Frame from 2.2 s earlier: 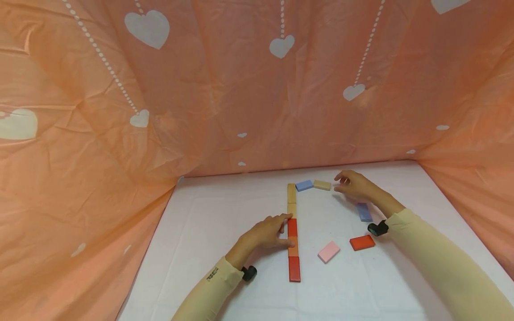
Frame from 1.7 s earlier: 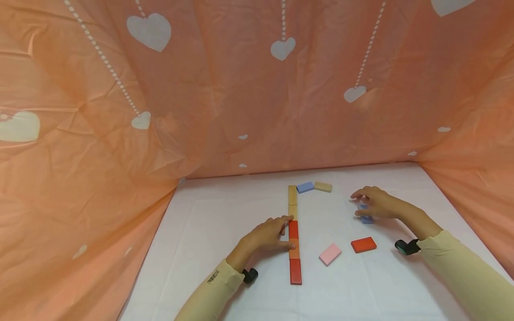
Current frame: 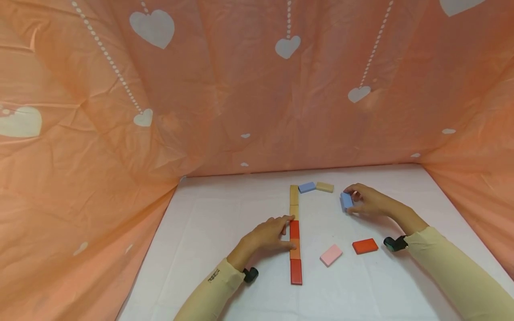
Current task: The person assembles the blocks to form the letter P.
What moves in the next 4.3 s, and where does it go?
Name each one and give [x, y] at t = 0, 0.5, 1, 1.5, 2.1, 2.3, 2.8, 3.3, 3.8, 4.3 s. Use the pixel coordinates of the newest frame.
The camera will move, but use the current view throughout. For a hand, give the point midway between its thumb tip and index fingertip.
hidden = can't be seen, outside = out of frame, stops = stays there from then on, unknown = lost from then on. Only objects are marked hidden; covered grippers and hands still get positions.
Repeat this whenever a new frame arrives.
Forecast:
right hand: [343, 202] [338, 201] [336, 201] [335, 200] [335, 199] [334, 199] [348, 192] [370, 198] [379, 205] [380, 206]

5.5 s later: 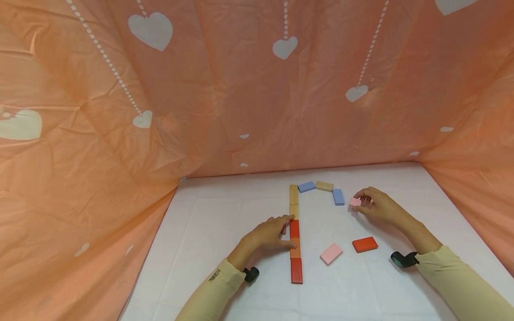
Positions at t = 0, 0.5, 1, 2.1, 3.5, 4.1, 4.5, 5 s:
small pink square block: [355, 203] [340, 206] [326, 211] [306, 218] stops
right hand: [352, 205] [338, 209] [323, 213] [302, 220] [312, 224] [325, 246] [328, 254] [328, 256]

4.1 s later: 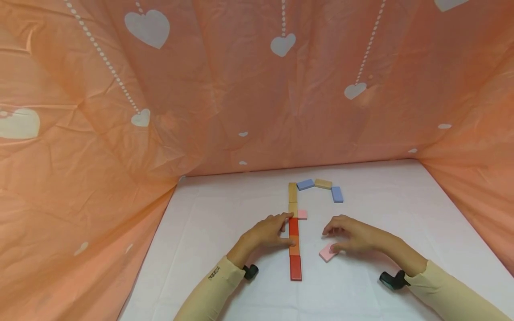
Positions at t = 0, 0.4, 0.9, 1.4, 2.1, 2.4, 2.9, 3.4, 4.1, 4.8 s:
pink rectangular block: [328, 252] [329, 250] [330, 251] [326, 235] [320, 218] [318, 216] stops
right hand: [324, 243] [327, 251] [327, 253] [323, 238] [317, 220] [315, 219] [314, 216] [314, 216] [313, 216] [326, 218]

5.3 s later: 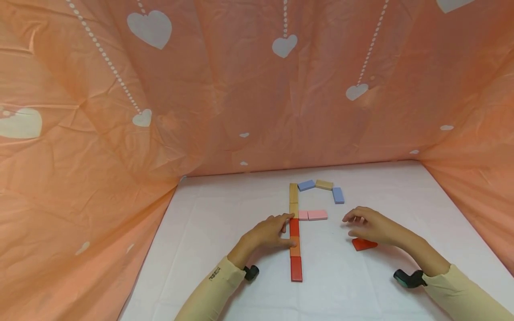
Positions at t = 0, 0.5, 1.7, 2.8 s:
red rectangular block: [364, 244] [364, 243] [350, 222] [338, 212]
right hand: [343, 229] [357, 243] [346, 226] [334, 214]

